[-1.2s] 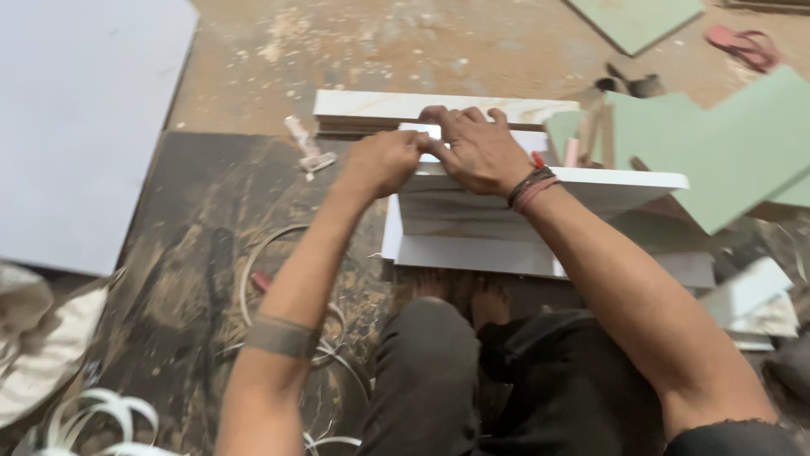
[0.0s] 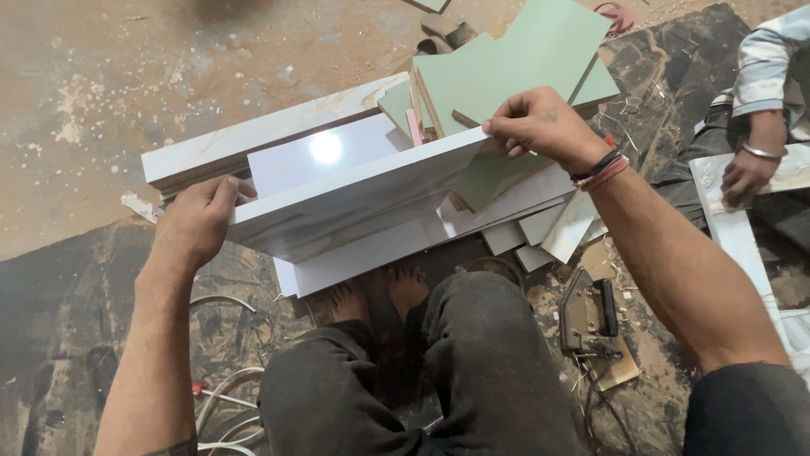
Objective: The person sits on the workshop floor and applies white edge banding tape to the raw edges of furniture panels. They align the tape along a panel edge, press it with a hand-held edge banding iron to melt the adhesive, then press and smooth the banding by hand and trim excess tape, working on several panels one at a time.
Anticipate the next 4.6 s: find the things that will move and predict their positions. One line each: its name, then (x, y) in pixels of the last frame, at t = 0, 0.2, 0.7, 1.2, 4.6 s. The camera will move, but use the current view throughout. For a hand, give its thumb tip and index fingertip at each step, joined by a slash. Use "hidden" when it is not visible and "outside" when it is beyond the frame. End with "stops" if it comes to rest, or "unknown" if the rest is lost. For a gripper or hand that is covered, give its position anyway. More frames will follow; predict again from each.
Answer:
left hand: (230, 182)/(248, 195) (229, 182)/(248, 194) (229, 181)/(251, 191) (181, 205)/(242, 195) (353, 293)/(357, 294)
right hand: (482, 125)/(490, 133) (475, 131)/(492, 132) (479, 149)/(479, 153) (425, 116)/(421, 101) unknown

